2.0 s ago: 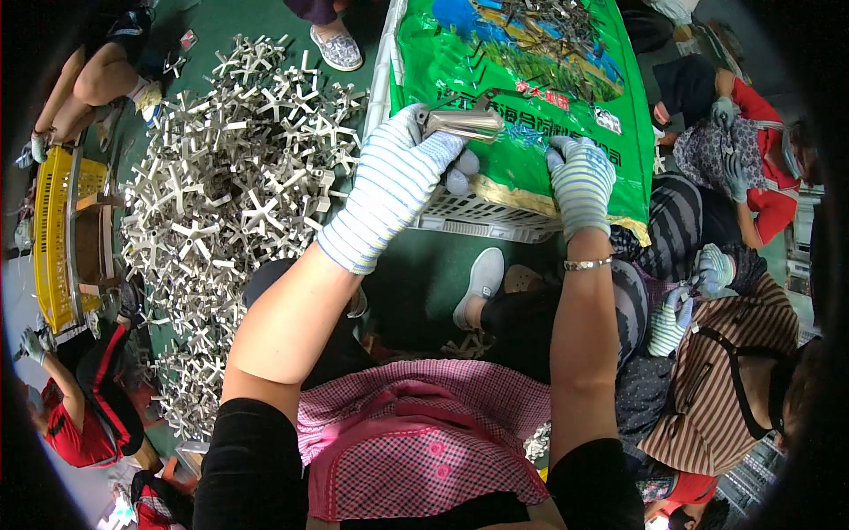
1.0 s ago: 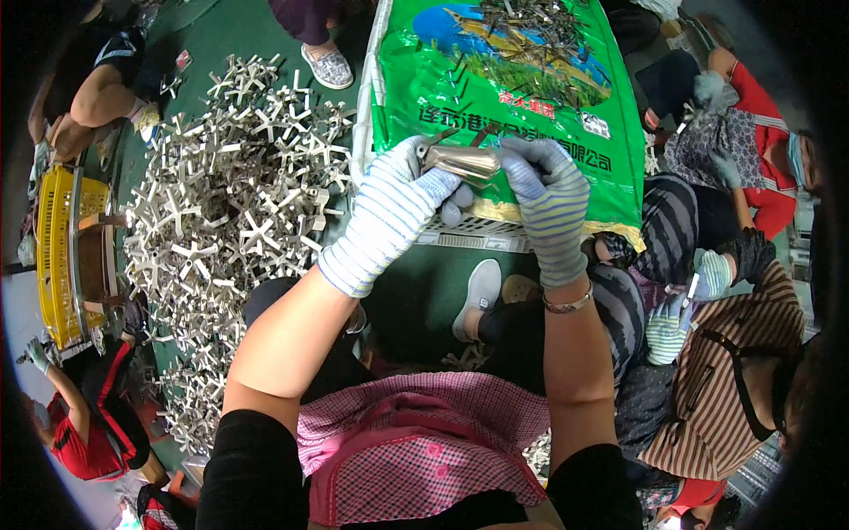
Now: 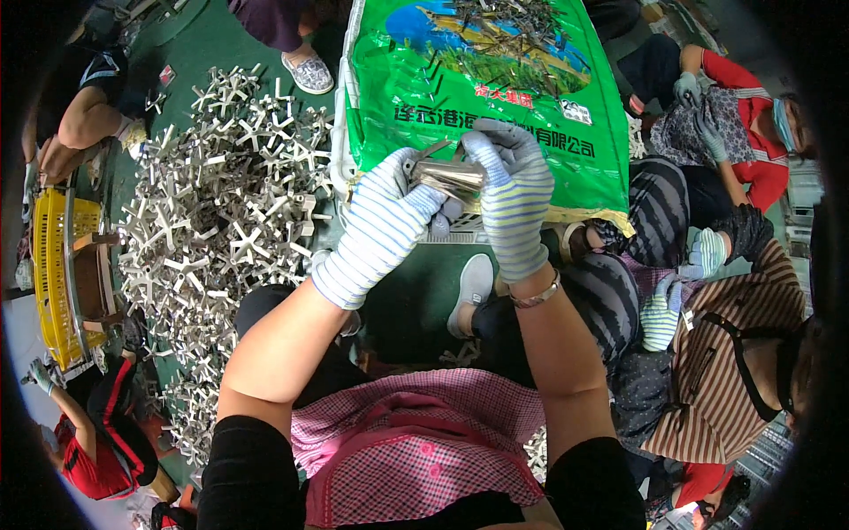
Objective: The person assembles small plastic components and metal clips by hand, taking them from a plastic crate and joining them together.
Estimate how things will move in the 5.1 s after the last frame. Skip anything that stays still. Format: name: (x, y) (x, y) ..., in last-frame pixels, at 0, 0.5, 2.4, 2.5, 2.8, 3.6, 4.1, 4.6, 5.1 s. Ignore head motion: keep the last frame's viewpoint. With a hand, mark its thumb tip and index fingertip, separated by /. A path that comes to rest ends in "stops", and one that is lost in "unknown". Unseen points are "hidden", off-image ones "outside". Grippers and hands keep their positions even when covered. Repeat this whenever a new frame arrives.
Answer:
bundle of metal clip strips: (447, 175) (434, 160) (415, 147) (412, 147) (410, 143) (376, 117) (371, 120) (382, 127) (407, 131)
left hand: (444, 185)/(444, 162) (441, 168)/(446, 153) (424, 161)/(434, 136) (423, 161)/(434, 136) (419, 161)/(426, 136) (389, 131)/(394, 113) (381, 133)/(389, 116) (394, 140)/(402, 119) (416, 146)/(413, 120)
right hand: (467, 141)/(479, 128) (526, 120)/(528, 110) (446, 154)/(448, 138) (445, 154)/(447, 137) (442, 154)/(443, 139) (513, 154)/(520, 147) (502, 152)/(510, 146) (498, 163)/(508, 159) (437, 154)/(437, 155)

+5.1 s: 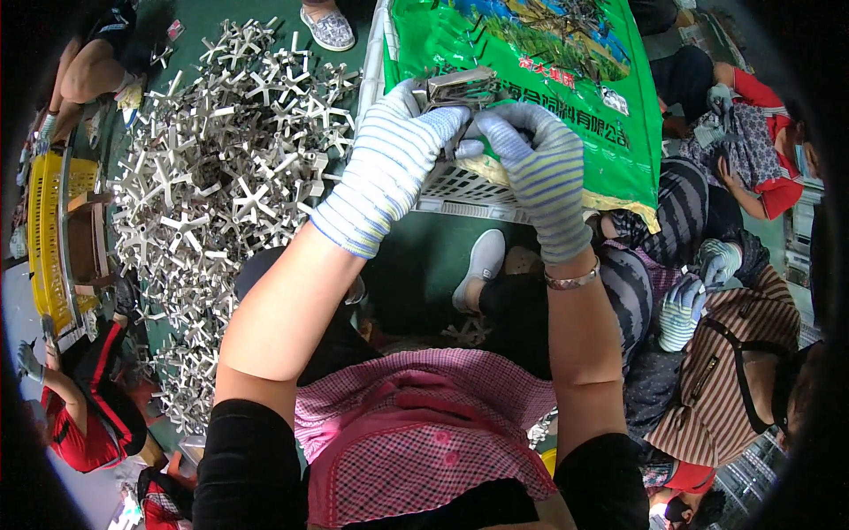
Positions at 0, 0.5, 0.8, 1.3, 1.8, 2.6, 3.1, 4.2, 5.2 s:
bundle of metal clip strips: (456, 90) (461, 93) (462, 93) (452, 84) (451, 83) (431, 66) (438, 73) (455, 83) (461, 85)
left hand: (466, 108)/(462, 80) (466, 113)/(462, 81) (466, 111)/(469, 79) (460, 99)/(463, 72) (461, 97)/(470, 69) (442, 79)/(452, 60) (447, 88)/(453, 62) (467, 97)/(476, 83) (483, 95)/(492, 78)
right hand: (489, 119)/(484, 121) (492, 118)/(488, 123) (489, 113)/(498, 104) (505, 110)/(512, 96) (520, 116)/(530, 99) (627, 147)/(626, 139) (625, 134)/(625, 122) (568, 100)/(572, 96) (574, 104)/(571, 97)

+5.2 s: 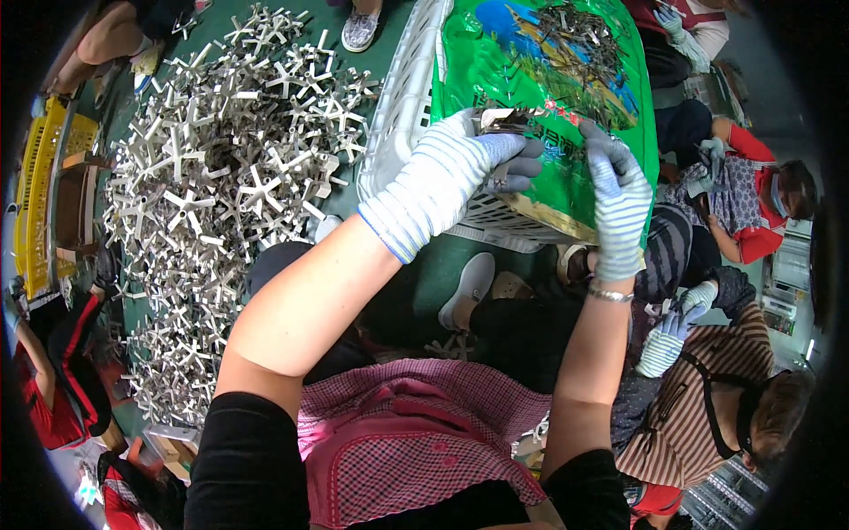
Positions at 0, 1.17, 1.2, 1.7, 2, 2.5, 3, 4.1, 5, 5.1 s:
bundle of metal clip strips: (501, 122) (494, 117) (496, 118) (497, 127) (504, 137) (498, 142) (503, 149) (488, 111) (476, 98) (476, 97)
left hand: (522, 136)/(527, 120) (502, 139)/(504, 111) (504, 140)/(505, 112) (503, 148)/(505, 119) (508, 155)/(507, 124) (502, 165)/(502, 130) (508, 168)/(509, 132) (499, 127)/(503, 100) (490, 109)/(499, 97) (490, 109)/(498, 97)
right hand: (590, 153)/(587, 145) (547, 151)/(566, 140) (547, 150)/(567, 138) (540, 140)/(570, 126) (548, 141)/(571, 130) (534, 135)/(550, 136) (545, 139)/(553, 138) (642, 160)/(644, 151) (558, 123)/(567, 121) (558, 132)/(566, 129)

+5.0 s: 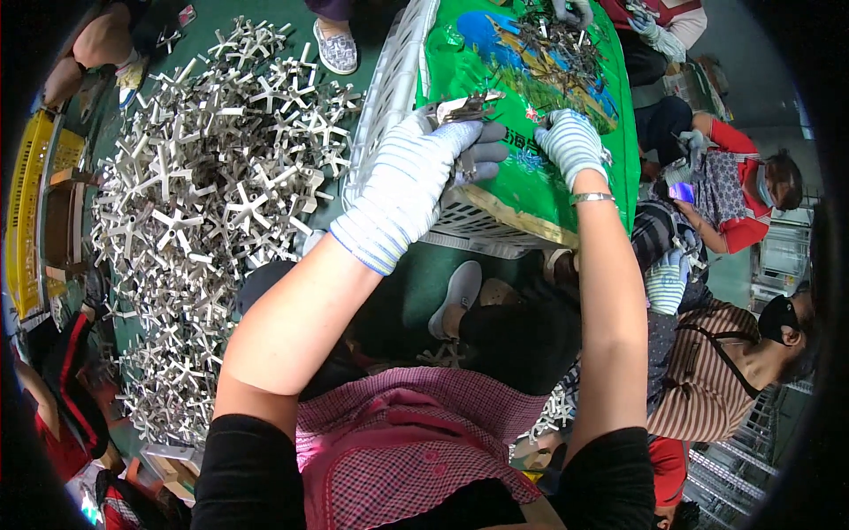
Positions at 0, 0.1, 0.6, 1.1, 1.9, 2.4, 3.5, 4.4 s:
bundle of metal clip strips: (463, 110) (463, 110) (472, 120) (461, 127) (467, 134) (451, 142) (472, 150) (480, 136)
left hand: (477, 120)/(484, 109) (477, 120)/(484, 109) (482, 133)/(489, 121) (484, 146)/(478, 124) (481, 153)/(484, 124) (452, 139)/(445, 127) (482, 170)/(483, 139) (491, 150)/(493, 137)
right hand: (540, 129)/(549, 127) (541, 138)/(548, 135) (537, 145)/(544, 145) (515, 167)/(520, 164) (478, 170)/(490, 161) (473, 157)/(477, 128) (482, 166)/(495, 153) (509, 163)/(520, 154)

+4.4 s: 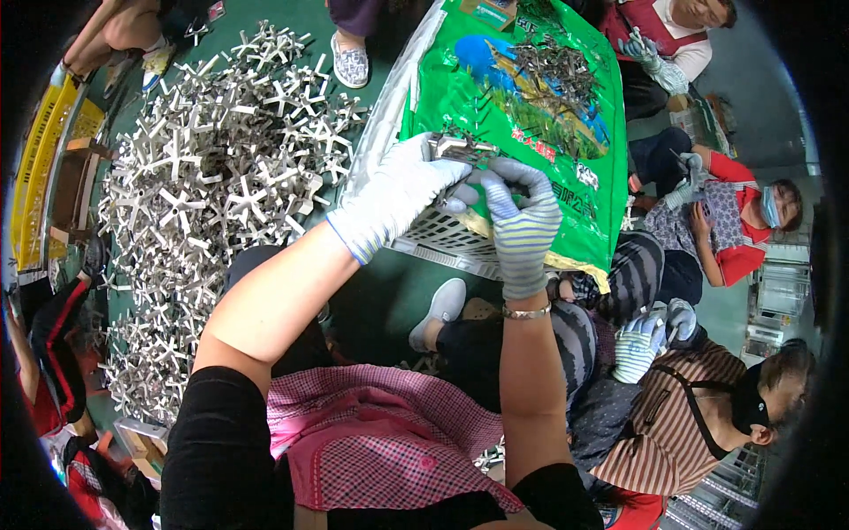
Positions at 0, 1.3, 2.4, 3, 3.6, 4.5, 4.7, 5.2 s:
bundle of metal clip strips: (460, 150) (501, 159) (450, 147) (446, 150) (437, 159) (437, 130) (436, 142) (457, 170)
left hand: (468, 163)/(473, 152) (504, 161)/(506, 161) (465, 162)/(478, 145) (448, 161)/(447, 135) (447, 158)/(451, 134) (452, 144)/(458, 131) (448, 154)/(452, 138) (435, 189)/(458, 153)
right hand: (486, 177)/(498, 169) (506, 165)/(514, 164) (522, 171)/(534, 167) (502, 172)/(513, 163) (476, 167)/(475, 156) (484, 166)/(479, 152) (480, 160)/(484, 145) (492, 166)/(517, 139)

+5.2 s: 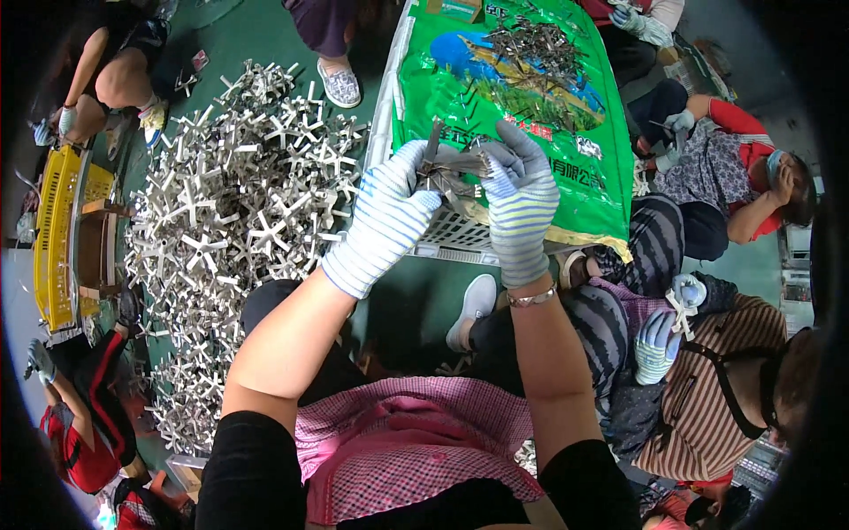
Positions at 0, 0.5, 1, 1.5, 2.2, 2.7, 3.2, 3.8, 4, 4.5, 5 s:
bundle of metal clip strips: (450, 168) (459, 176) (430, 195) (442, 182) (435, 172) (416, 147) (438, 128) (429, 132) (447, 139) (419, 123) (466, 172)
left hand: (432, 190)/(446, 152) (439, 196)/(453, 156) (437, 205)/(424, 159) (459, 188)/(448, 173) (460, 185)/(463, 164) (410, 165)/(419, 128) (435, 142)/(441, 106) (429, 146)/(437, 112) (447, 149)/(450, 127) (428, 127)/(437, 116) (477, 202)/(482, 180)
right hand: (482, 158)/(501, 127) (481, 154)/(493, 134) (467, 159)/(467, 145) (487, 153)/(482, 145) (473, 159)/(471, 152) (465, 185)/(466, 172) (622, 192)/(624, 184) (610, 191)/(611, 178) (602, 158)/(603, 145) (598, 127)/(591, 108) (455, 198)/(450, 155)

